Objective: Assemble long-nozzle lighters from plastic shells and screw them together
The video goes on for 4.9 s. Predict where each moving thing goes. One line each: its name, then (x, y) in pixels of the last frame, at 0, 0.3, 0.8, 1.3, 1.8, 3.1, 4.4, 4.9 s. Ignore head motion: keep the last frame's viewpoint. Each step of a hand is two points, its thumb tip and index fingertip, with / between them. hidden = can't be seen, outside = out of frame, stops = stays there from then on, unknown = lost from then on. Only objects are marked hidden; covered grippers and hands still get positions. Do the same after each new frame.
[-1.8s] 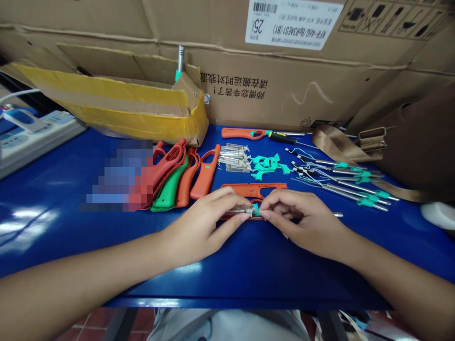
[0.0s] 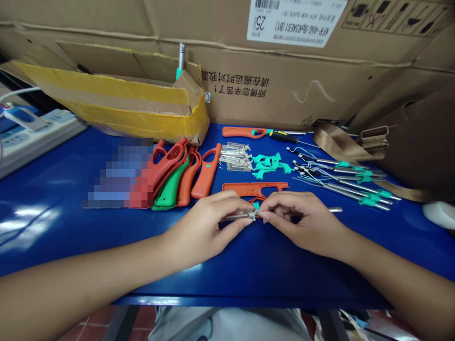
left hand: (250, 221)/(258, 214) (250, 221)/(257, 215) (251, 220)/(257, 213) (248, 217)/(254, 210) (249, 219)/(255, 212) (242, 212)/(247, 209) (240, 214)/(246, 213) (236, 219)/(239, 216)
right hand: (262, 214)/(259, 219) (261, 215)/(259, 221) (260, 214)/(259, 221) (265, 210)/(260, 215) (263, 209)/(262, 218) (269, 208)/(258, 195) (274, 209)/(256, 198) (272, 212)/(266, 210)

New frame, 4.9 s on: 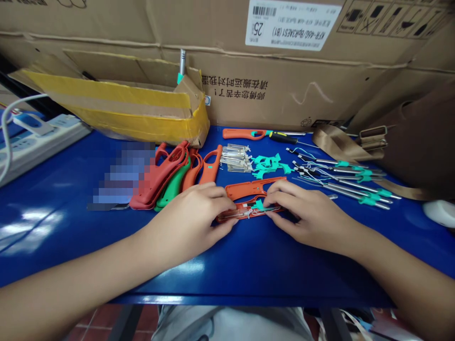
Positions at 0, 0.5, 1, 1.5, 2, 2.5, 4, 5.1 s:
orange lighter cover half-shell: (252, 188) (252, 188) (252, 188) (252, 188) (252, 188) (252, 188) (259, 197) (250, 204)
left hand: (237, 219)/(240, 216) (235, 218)/(243, 217) (237, 218)/(243, 215) (238, 217)/(250, 212) (238, 219)/(249, 214) (238, 217)/(248, 212) (239, 211)/(249, 191) (236, 217)/(238, 205)
right hand: (273, 212)/(266, 210) (271, 213)/(271, 215) (275, 210)/(269, 210) (280, 208)/(273, 211) (272, 225)/(251, 213) (272, 234)/(247, 210) (282, 186)/(277, 182) (267, 212)/(255, 197)

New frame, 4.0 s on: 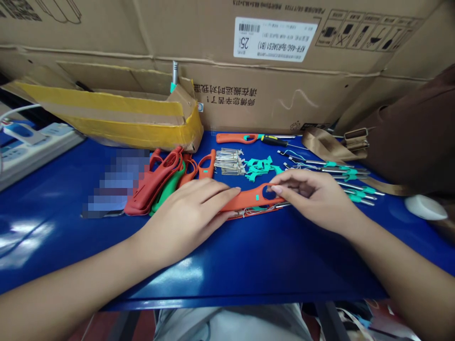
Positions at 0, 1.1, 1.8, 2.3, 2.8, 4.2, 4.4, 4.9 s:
orange lighter body with long metal nozzle: (253, 210) (245, 211) (249, 208) (253, 201) (249, 213) (248, 200) (247, 204) (242, 199)
orange lighter cover half-shell: (250, 198) (243, 206) (248, 205) (253, 198) (249, 210) (248, 197) (247, 201) (242, 196)
left hand: (232, 213)/(241, 193) (230, 219)/(232, 207) (237, 211)/(230, 208) (235, 209)/(238, 202) (245, 222)/(249, 209) (229, 210)/(239, 199) (231, 212)/(240, 200) (224, 206)/(226, 202)
right hand: (272, 187)/(267, 184) (260, 212)/(247, 199) (262, 215)/(256, 209) (275, 204)/(273, 204) (266, 221)/(251, 202) (278, 206)/(277, 204) (271, 207)/(269, 207) (288, 201)/(283, 195)

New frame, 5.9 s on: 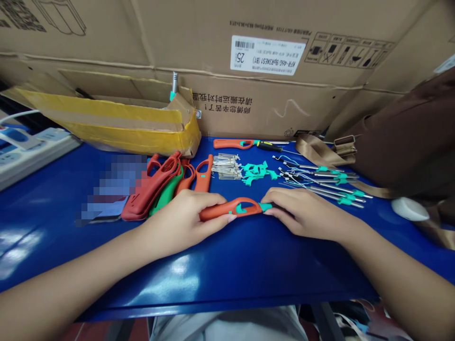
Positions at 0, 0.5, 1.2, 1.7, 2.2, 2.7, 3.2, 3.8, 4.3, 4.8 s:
orange lighter body with long metal nozzle: (237, 208) (239, 213) (244, 211) (246, 214) (248, 213) (246, 215) (244, 215) (246, 215) (248, 213) (249, 211)
orange lighter cover half-shell: (237, 207) (239, 211) (244, 210) (246, 213) (248, 212) (246, 214) (244, 214) (246, 214) (248, 212) (249, 210)
black and yellow screwdriver: (269, 146) (269, 146) (269, 146) (269, 146) (269, 146) (267, 137) (242, 162) (251, 162) (285, 176) (287, 176)
left hand: (233, 217)/(227, 218) (236, 223)/(234, 221) (237, 220)/(242, 208) (228, 224)/(233, 210) (229, 223)/(235, 212) (227, 225)/(228, 215) (228, 225)/(230, 215) (229, 227)/(230, 213) (238, 224)/(234, 203) (238, 217)/(240, 218)
right hand: (267, 211)/(262, 210) (270, 213)/(264, 212) (276, 206)/(280, 206) (280, 200)/(288, 190) (283, 157)/(283, 149) (269, 142)/(269, 137) (234, 170)/(240, 163) (248, 167)/(256, 161) (286, 168)/(294, 161) (289, 168)/(296, 161)

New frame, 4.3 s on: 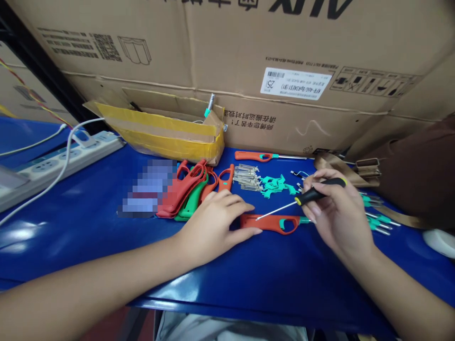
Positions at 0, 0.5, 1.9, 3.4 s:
orange lighter body with long metal nozzle: (270, 224) (273, 222) (272, 222) (275, 235)
orange lighter cover half-shell: (270, 223) (273, 221) (272, 221) (275, 234)
black and yellow screwdriver: (317, 192) (319, 193) (319, 195) (327, 211)
left hand: (260, 233)/(256, 213) (262, 226)/(264, 227) (261, 230)/(262, 230) (262, 253)/(259, 233)
right hand: (312, 184)/(320, 178) (316, 185)/(322, 179) (316, 188)/(325, 181) (305, 211)/(312, 189)

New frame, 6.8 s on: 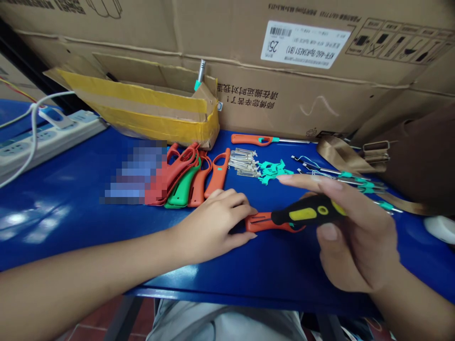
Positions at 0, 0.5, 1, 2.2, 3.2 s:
black and yellow screwdriver: (307, 213) (306, 209) (312, 213) (304, 197) (312, 209)
right hand: (313, 231)/(325, 185) (286, 221)/(309, 176) (298, 225)/(318, 182) (316, 210)/(320, 167) (292, 222)/(312, 181)

